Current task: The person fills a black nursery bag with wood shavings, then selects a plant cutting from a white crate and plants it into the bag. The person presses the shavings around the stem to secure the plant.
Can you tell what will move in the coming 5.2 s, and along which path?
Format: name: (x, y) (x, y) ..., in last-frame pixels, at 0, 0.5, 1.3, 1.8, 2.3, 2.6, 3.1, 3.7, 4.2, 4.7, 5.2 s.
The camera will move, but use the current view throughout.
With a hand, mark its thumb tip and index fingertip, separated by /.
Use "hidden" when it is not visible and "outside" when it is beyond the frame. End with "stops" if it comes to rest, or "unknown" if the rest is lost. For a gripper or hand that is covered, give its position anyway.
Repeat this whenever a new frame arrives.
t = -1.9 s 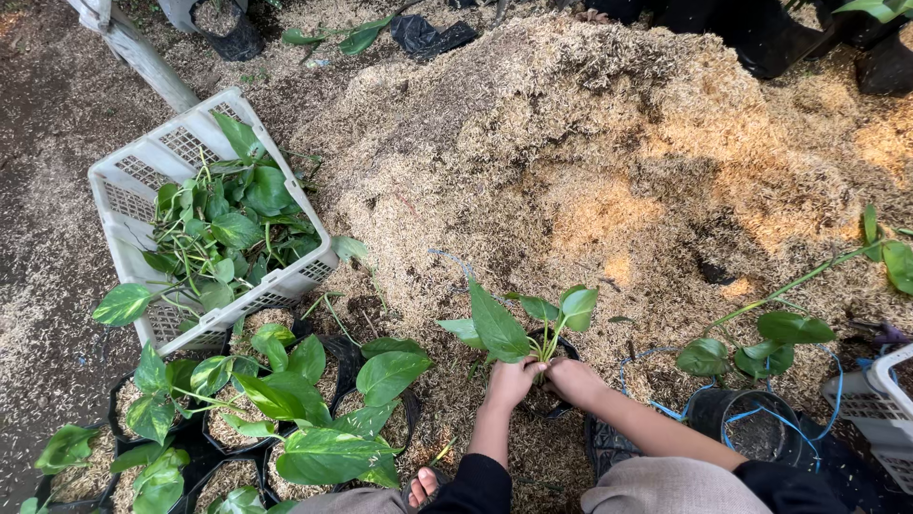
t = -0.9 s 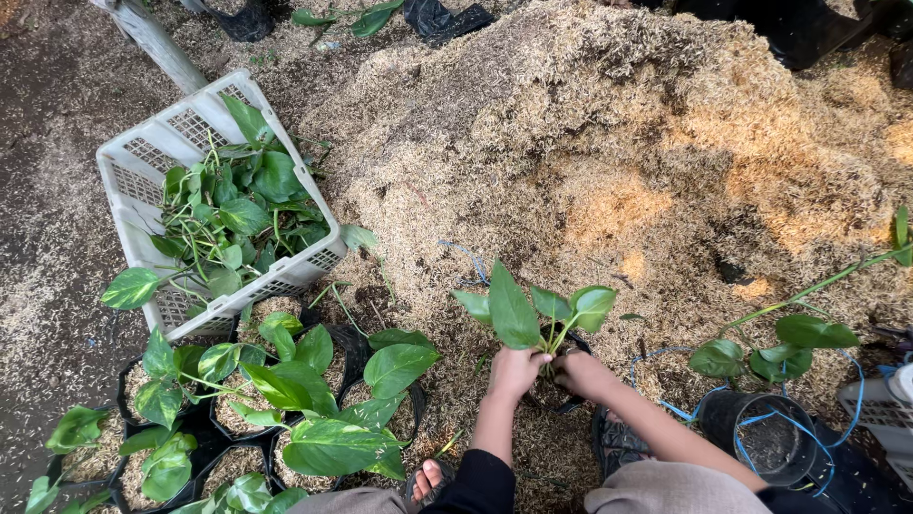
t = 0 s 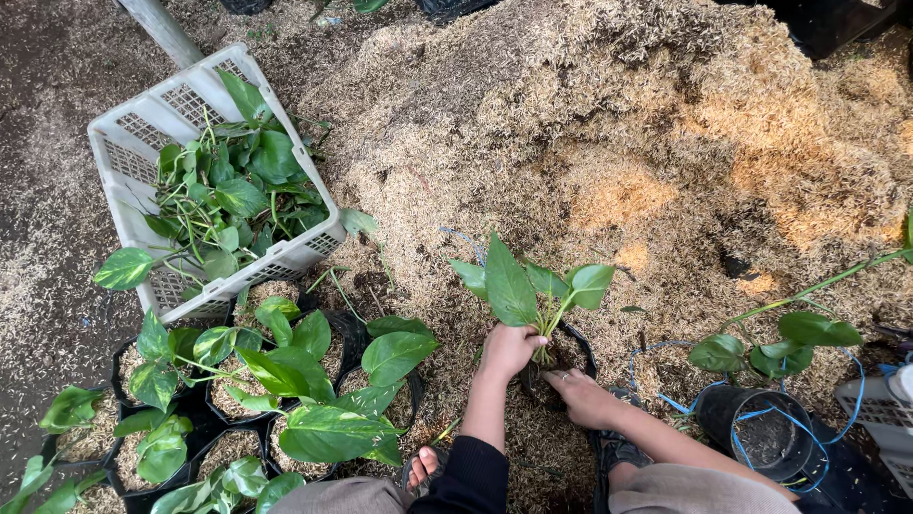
bunch of green leafy cuttings: (531, 291) (550, 311) (548, 323) (542, 320) (546, 319) (537, 316) (535, 313) (565, 345) (567, 347) (570, 324) (576, 370)
left hand: (546, 342)/(541, 334) (553, 354)/(550, 349) (542, 358)/(539, 352) (547, 365)/(541, 348) (539, 356)/(539, 346) (539, 354)/(535, 343) (543, 357)/(536, 347) (539, 366)/(545, 356) (542, 361)/(541, 353) (550, 359)/(544, 351) (546, 370)/(556, 359)
right hand: (578, 404)/(548, 371) (566, 375)/(558, 365) (561, 363)/(555, 356) (561, 366)/(557, 360) (569, 354)/(560, 345) (572, 366)/(554, 352) (573, 399)/(554, 385) (547, 374)/(543, 354) (549, 355)/(546, 342) (617, 374)/(627, 333) (592, 377)/(607, 341)

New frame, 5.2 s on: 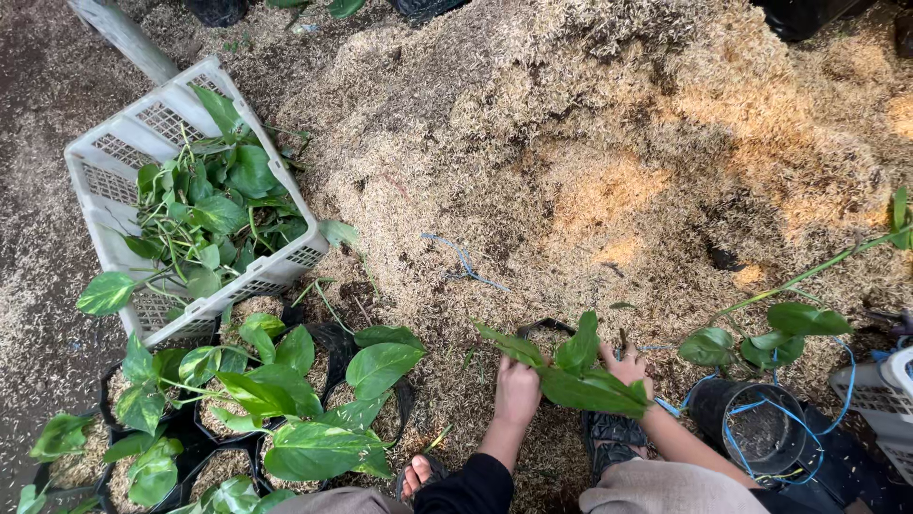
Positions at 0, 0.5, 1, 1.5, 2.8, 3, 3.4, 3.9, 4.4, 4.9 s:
bunch of green leafy cuttings: (568, 371) (576, 394) (571, 392) (570, 396) (544, 314) (541, 313) (540, 302) (546, 305) (560, 325) (564, 334)
left hand: (538, 372)/(547, 361) (541, 381)/(556, 369) (538, 379)/(553, 368) (543, 381)/(554, 372) (541, 349)/(532, 352) (543, 352)/(531, 353) (547, 347)/(535, 348) (550, 349)/(536, 355) (543, 366)/(542, 363) (541, 375)/(540, 364)
right hand: (586, 378)/(600, 340) (610, 340)/(611, 322) (574, 326)/(567, 313) (643, 318)/(627, 304) (714, 255)/(736, 221) (712, 267)/(742, 237) (603, 354)/(599, 329) (563, 392)/(547, 376) (566, 375)/(566, 352) (550, 372)/(552, 361)

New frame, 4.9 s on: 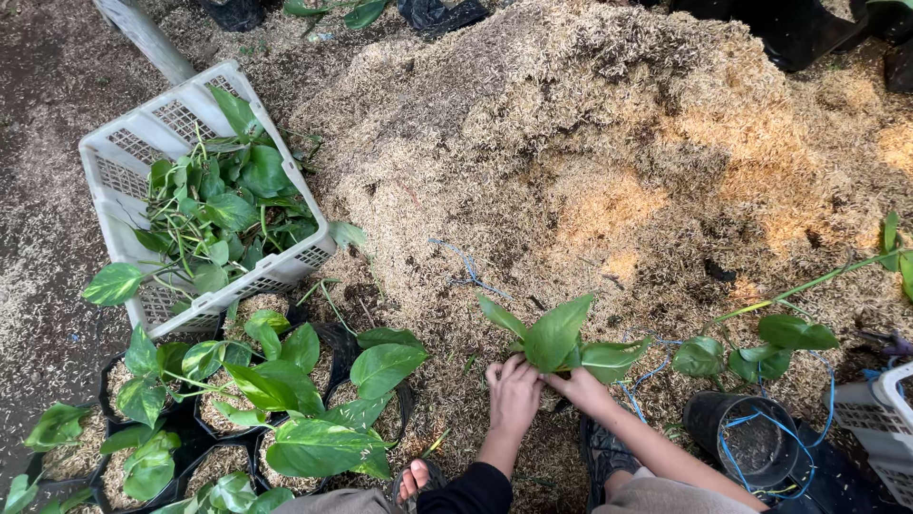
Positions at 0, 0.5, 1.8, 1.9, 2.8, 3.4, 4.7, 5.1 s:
bunch of green leafy cuttings: (559, 341) (558, 344) (547, 354) (548, 358) (543, 352) (554, 367) (580, 356) (566, 332)
left hand: (536, 381)/(535, 370) (561, 402)/(522, 369) (506, 367)/(506, 364) (503, 364)/(504, 358) (540, 386)/(529, 356) (537, 388)/(531, 370) (530, 359)/(517, 347) (532, 344)/(534, 320)
right hand: (545, 379)/(546, 368) (552, 371)/(553, 358) (547, 382)/(545, 366) (542, 383)/(540, 366) (542, 374)/(533, 359) (547, 369)/(536, 348) (580, 368)/(600, 338) (560, 376)/(575, 336)

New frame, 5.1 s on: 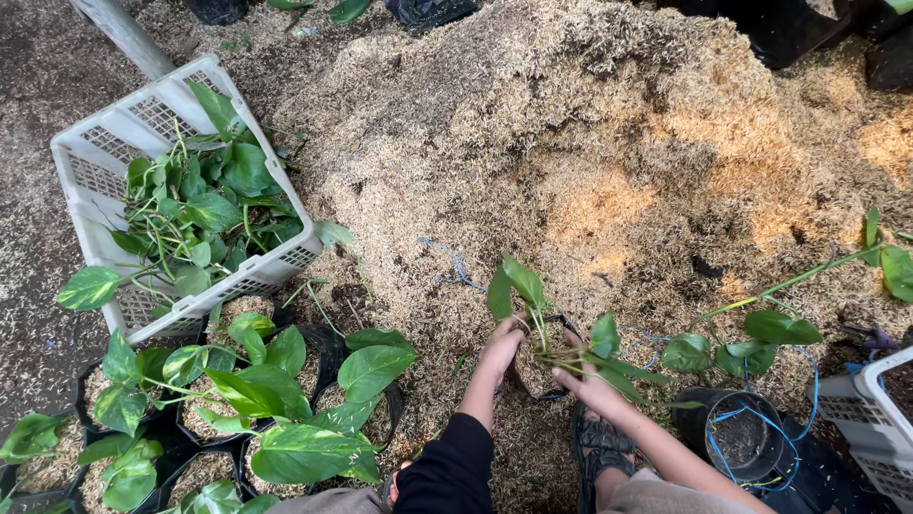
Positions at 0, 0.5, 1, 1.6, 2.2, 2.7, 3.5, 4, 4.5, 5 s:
bunch of green leafy cuttings: (559, 328) (555, 301) (562, 315) (551, 316) (514, 258) (477, 247) (500, 257) (518, 268) stops
left hand: (525, 341)/(527, 316) (546, 344)/(541, 333) (546, 345)/(543, 342) (540, 348)/(536, 345) (518, 308)/(518, 301) (506, 302)/(508, 297) (511, 312)/(506, 306) (522, 314)/(516, 312) (521, 305)/(512, 305) (515, 307)/(510, 306)
right hand: (553, 373)/(568, 333) (549, 342)/(550, 333) (549, 371)/(552, 334) (543, 379)/(547, 336) (581, 343)/(587, 326) (543, 392)/(527, 359) (535, 388)/(542, 342) (541, 384)/(532, 353) (627, 367)/(625, 344) (536, 394)/(530, 345)

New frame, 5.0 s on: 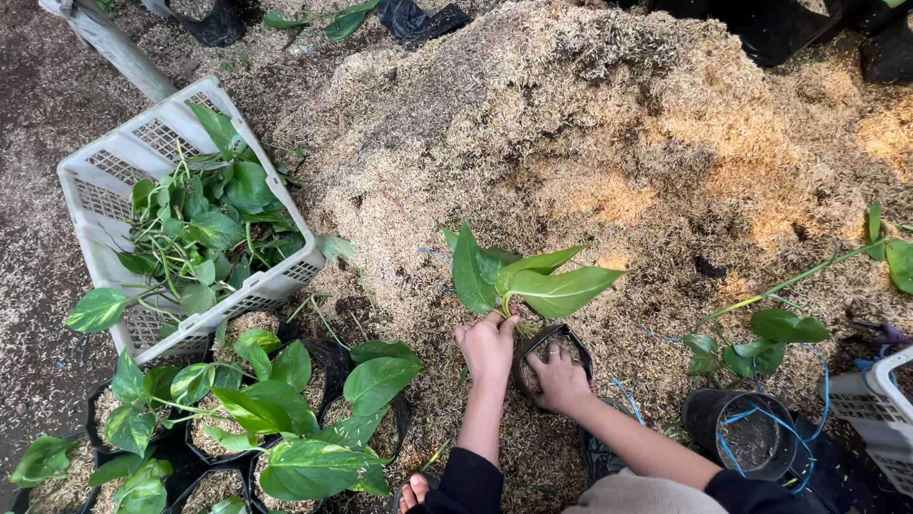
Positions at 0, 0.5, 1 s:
right hand: (541, 404)/(533, 354) (538, 396)/(531, 363) (628, 376)/(633, 341)

